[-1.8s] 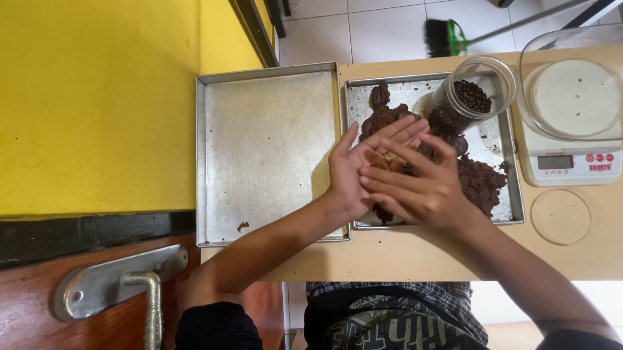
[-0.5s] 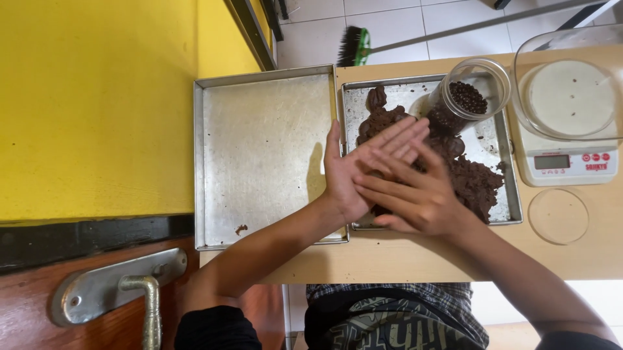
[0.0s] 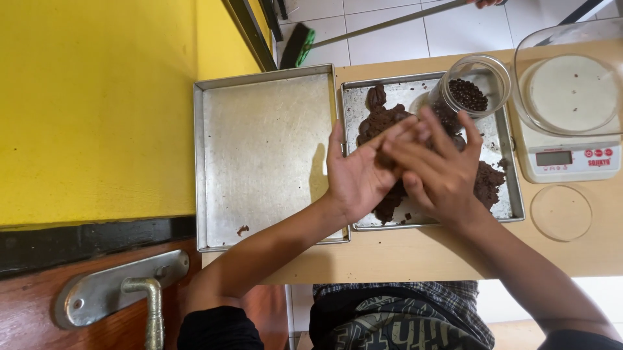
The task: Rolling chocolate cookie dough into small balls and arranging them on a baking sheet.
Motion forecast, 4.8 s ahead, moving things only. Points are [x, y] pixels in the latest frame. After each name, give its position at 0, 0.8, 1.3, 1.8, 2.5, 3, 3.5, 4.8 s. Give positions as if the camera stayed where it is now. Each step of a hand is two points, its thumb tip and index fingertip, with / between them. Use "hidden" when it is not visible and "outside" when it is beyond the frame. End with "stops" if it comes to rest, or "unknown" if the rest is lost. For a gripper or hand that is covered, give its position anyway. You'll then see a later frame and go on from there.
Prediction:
chocolate dough disc: hidden hidden hidden hidden [385, 165] [383, 157] [365, 169] [362, 167]
left hand: [332, 121]/[409, 121] [342, 124]/[421, 128] [327, 142]/[378, 102] [356, 118]/[417, 104] [341, 122]/[420, 121] [334, 121]/[403, 117] [328, 120]/[400, 114] [323, 118]/[403, 109]
right hand: [405, 180]/[384, 146] [376, 202]/[362, 161] [345, 223]/[333, 137] [337, 233]/[325, 139] [370, 184]/[367, 160] [388, 155]/[367, 149] [369, 184]/[361, 150] [372, 216]/[366, 166]

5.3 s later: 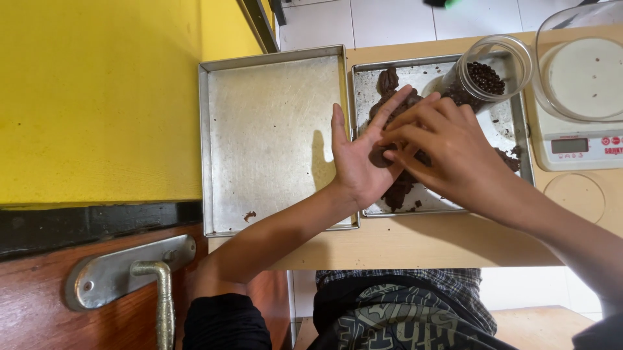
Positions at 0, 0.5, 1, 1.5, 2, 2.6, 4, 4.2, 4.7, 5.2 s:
chocolate dough disc: [381, 156] [331, 61] [331, 65] [330, 65] [339, 62] stops
left hand: [335, 101]/[409, 88] [350, 107]/[396, 116] [360, 107]/[400, 117] [357, 105]/[403, 119] [356, 111]/[395, 127] [350, 118]/[392, 129] [350, 117]/[391, 129] [350, 117]/[392, 129] [356, 116]/[408, 114] [366, 111]/[426, 116]
right hand: [391, 159]/[384, 142] [333, 55]/[326, 57] [344, 48]/[334, 57] [348, 52]/[346, 59] [387, 57]/[348, 61] [448, 177]/[434, 150] [467, 162]/[450, 162] [470, 160]/[448, 159] [407, 176]/[394, 150] [389, 163]/[375, 147]

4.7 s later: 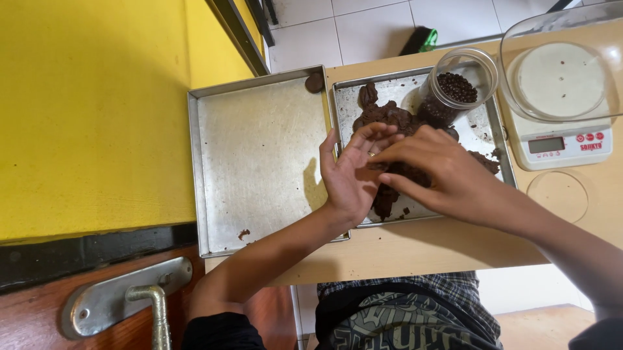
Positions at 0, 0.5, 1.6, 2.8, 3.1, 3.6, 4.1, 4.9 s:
left hand: [333, 132]/[382, 127] [342, 127]/[399, 128] [337, 127]/[383, 133] [333, 129]/[381, 132] [332, 128]/[381, 132] [331, 128]/[381, 132] [332, 128]/[381, 129] [336, 124]/[381, 118]
right hand: [385, 186]/[371, 162] [367, 175]/[352, 160] [413, 168]/[408, 148] [444, 167]/[436, 147] [444, 164]/[439, 150] [450, 161]/[451, 164] [386, 180]/[383, 163] [351, 175]/[349, 167]

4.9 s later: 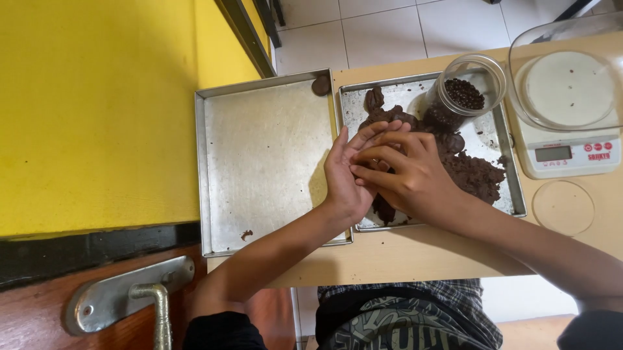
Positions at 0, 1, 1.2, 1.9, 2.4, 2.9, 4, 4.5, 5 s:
left hand: [342, 127]/[388, 122] [336, 126]/[384, 116] [330, 127]/[383, 115] [332, 124]/[399, 115] [324, 117]/[391, 107] [321, 117]/[394, 107] [324, 123]/[392, 108] [320, 123]/[386, 112] [326, 125]/[396, 116]
right hand: [356, 179]/[354, 171] [360, 181]/[354, 169] [359, 180]/[352, 170] [354, 183]/[352, 168] [377, 159]/[354, 157] [370, 165]/[362, 163] [362, 173]/[358, 163] [360, 178]/[353, 167] [353, 188]/[355, 148]

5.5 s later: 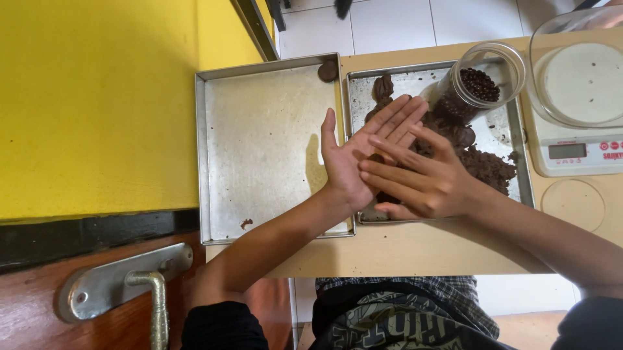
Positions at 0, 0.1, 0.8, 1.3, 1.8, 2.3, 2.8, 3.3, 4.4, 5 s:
chocolate dough disc: [375, 160] [374, 160] [371, 158] [377, 162] [385, 168] [386, 170] [335, 90] [329, 97] stops
left hand: [330, 107]/[406, 100] [332, 106]/[412, 102] [335, 107]/[402, 108] [339, 105]/[407, 100] [349, 105]/[426, 109] [343, 107]/[419, 105] [388, 148]/[414, 142] [391, 148]/[423, 142] [351, 129]/[370, 138] [351, 127]/[372, 134]
right hand: [373, 213]/[360, 179] [390, 189]/[376, 159] [424, 172]/[385, 118] [338, 199]/[326, 125] [411, 177]/[363, 86] [386, 177]/[384, 158] [330, 81]/[326, 76] [334, 77]/[334, 88] [408, 85]/[393, 93] [394, 81]/[385, 86]

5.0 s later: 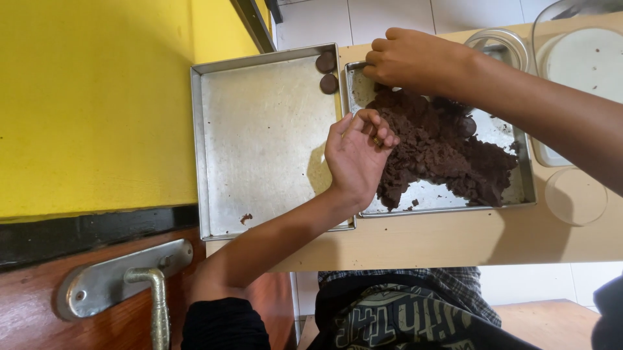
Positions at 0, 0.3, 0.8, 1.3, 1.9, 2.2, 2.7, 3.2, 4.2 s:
chocolate dough lump: [383, 84] [384, 84] hidden hidden [370, 151] [370, 150] [375, 161] [374, 159] [371, 156]
left hand: [351, 118]/[373, 125] [347, 117]/[367, 126] [350, 121]/[363, 129] [348, 124]/[360, 125] [357, 111]/[399, 97] [352, 107]/[402, 95] [348, 107]/[406, 99] [350, 104]/[402, 95] [353, 104]/[403, 94]
right hand: [395, 71]/[385, 76] [406, 76]/[400, 74] [409, 121]/[395, 122] [442, 111]/[425, 117] [370, 154]/[370, 148] [390, 144]/[365, 136] [384, 150]/[369, 150] [379, 167]/[365, 159] [371, 171]/[370, 143]

